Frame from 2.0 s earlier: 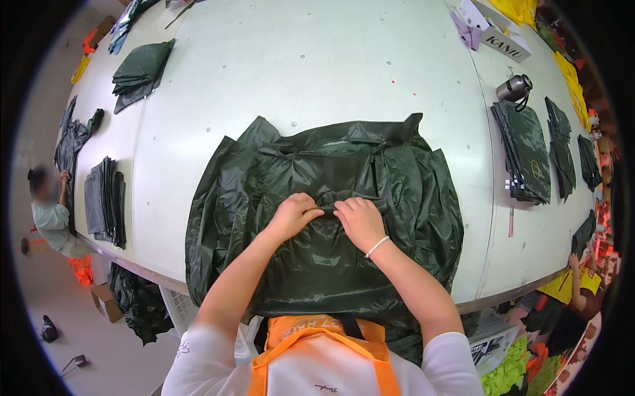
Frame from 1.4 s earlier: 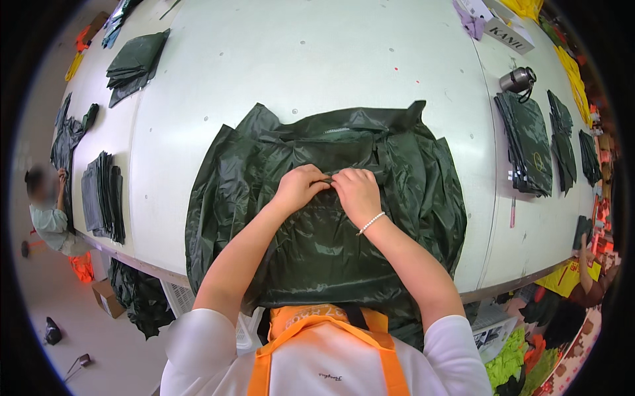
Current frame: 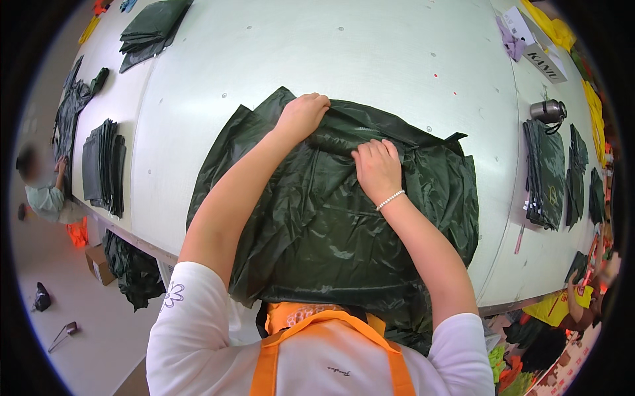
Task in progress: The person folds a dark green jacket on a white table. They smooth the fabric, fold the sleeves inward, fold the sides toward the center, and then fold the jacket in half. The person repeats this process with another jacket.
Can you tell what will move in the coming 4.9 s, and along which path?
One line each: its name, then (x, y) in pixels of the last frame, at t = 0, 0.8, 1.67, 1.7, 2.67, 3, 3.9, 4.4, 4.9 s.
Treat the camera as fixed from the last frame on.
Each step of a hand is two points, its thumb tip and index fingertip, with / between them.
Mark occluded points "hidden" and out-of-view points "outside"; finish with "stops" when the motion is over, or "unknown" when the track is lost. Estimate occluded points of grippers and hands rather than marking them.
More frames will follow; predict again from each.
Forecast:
dark green rain jacket: (335, 206) (335, 198) (338, 203) (339, 203) (364, 203) (370, 198) (388, 200) (375, 208) (366, 209)
left hand: (326, 107)/(327, 105) (314, 103)/(318, 99) (394, 158)/(388, 130) (396, 159)/(389, 131) (423, 136)/(417, 128) (432, 132)/(419, 134) (428, 125)/(420, 125) (422, 122)/(412, 119) (385, 115)/(377, 117)
right hand: (357, 157)/(362, 147) (363, 114)/(376, 116) (400, 122)/(400, 122) (401, 125)/(401, 123) (431, 131)/(434, 125) (433, 130)/(436, 128) (437, 132)/(441, 128) (435, 134)/(439, 132) (439, 135)/(440, 135)

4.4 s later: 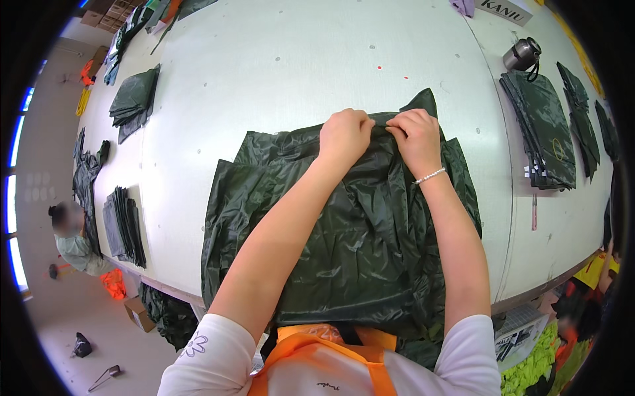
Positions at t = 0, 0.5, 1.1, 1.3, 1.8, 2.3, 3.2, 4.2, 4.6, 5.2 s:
dark green rain jacket: (345, 223) (339, 226) (349, 224) (354, 222) (336, 227) (327, 229) (327, 233) (329, 235) (327, 240) (349, 231)
left hand: (370, 122)/(362, 123) (333, 129)/(327, 133) (306, 137)/(300, 139) (305, 139)/(300, 144) (312, 136)/(307, 141) (309, 152)/(311, 145) (331, 147)/(329, 142) (317, 142)/(315, 147) (291, 151)/(287, 153) (267, 156)/(257, 145)
right hand: (390, 129)/(392, 126) (395, 129)/(396, 129) (389, 135)/(389, 135) (385, 126)/(385, 126) (367, 138)/(360, 132) (323, 141)/(328, 142) (337, 144)/(340, 141) (341, 144)/(339, 142) (347, 148)/(347, 147) (539, 219)/(540, 217)

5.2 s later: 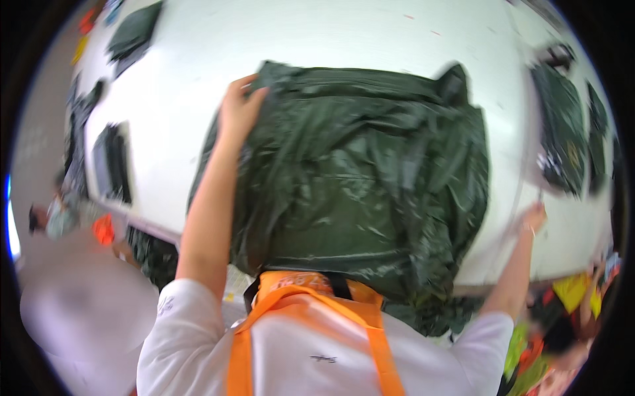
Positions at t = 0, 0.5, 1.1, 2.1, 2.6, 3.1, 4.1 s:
dark green rain jacket: (347, 176) (319, 180) (289, 173) (269, 208) (254, 251) (253, 258) (254, 252)
small pink thread snips: (540, 201) (495, 165) (251, 78) (233, 82) (142, 211) (138, 220) (160, 199)
left hand: (263, 90)/(253, 78) (282, 82)/(281, 81) (267, 71)/(267, 71) (220, 117)/(223, 110) (216, 161)/(207, 143) (213, 166)/(205, 154) (192, 154)/(204, 147)
right hand: (536, 204)/(537, 202) (451, 128)/(455, 116) (284, 75)/(296, 72) (281, 66)/(305, 39) (219, 154)/(229, 139) (222, 156)/(234, 140) (219, 158)/(233, 135)

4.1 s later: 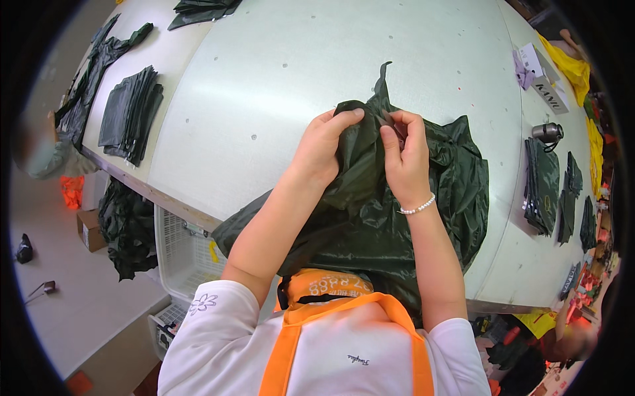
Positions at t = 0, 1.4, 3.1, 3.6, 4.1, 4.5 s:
dark green rain jacket: (367, 213) (414, 192) outside (361, 327) (375, 138) (357, 147)
small pink thread snips: (391, 121) (507, 222) hidden hidden (507, 243) (507, 243)
left hand: (357, 112)/(364, 114) (413, 186)/(408, 178) outside unknown
right hand: (382, 127)/(393, 118) (502, 226)/(507, 222) unknown

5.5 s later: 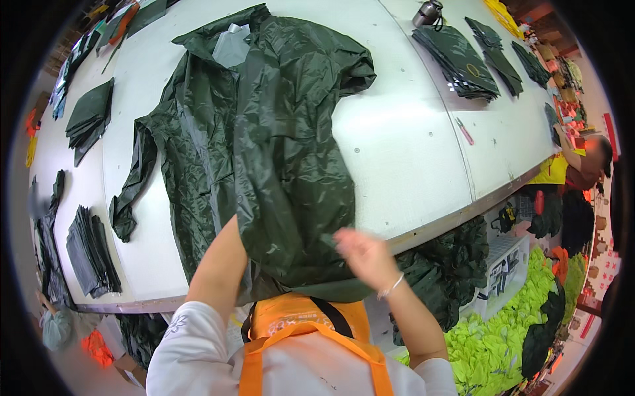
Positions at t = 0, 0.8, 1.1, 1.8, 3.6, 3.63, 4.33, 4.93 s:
dark green rain jacket: (263, 163) (255, 148) (257, 146) (261, 172) (276, 172) (275, 174) (279, 185) (277, 183)
left hand: (294, 177)/(281, 154) (275, 168)/(264, 156) (277, 167)/(268, 155) (244, 252)/(223, 232) (259, 227)/(263, 228) (261, 227)/(266, 228) (298, 216)/(303, 214) (300, 218)/(313, 217)
right hand: (345, 249)/(342, 240) (301, 117)/(292, 118) (401, 107)/(400, 101) (344, 232)/(350, 206) (387, 163)/(387, 165) (399, 159)/(396, 163) (317, 219)/(320, 228) (328, 225)/(329, 221)

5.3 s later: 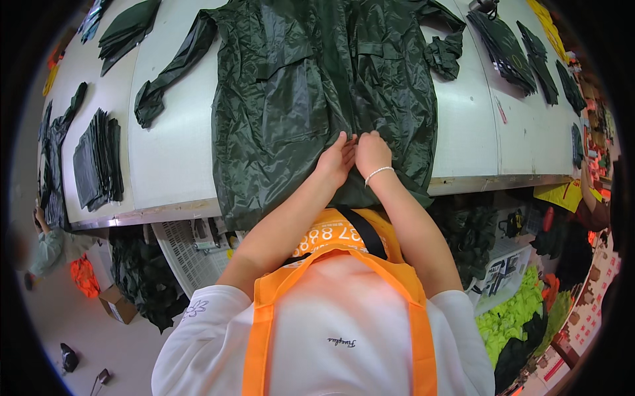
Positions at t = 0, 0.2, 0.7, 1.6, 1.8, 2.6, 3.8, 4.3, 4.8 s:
dark green rain jacket: (327, 94) (327, 95) (327, 97) (325, 94) (323, 95) (326, 99) (330, 106) (320, 76) (325, 59)
left hand: (343, 131)/(356, 137) (342, 132)/(355, 137) (340, 136)/(348, 138) (343, 145)/(345, 150) (340, 151)/(344, 155) (350, 200)/(357, 205) (350, 200)/(329, 158) (334, 214)/(333, 194) (303, 54)/(300, 56)
right hand: (359, 144)/(362, 147) (350, 146)/(354, 151) (356, 145)/(355, 149) (352, 143)/(351, 146) (351, 150)/(354, 151) (355, 129)/(360, 120) (343, 86)/(342, 83) outside outside

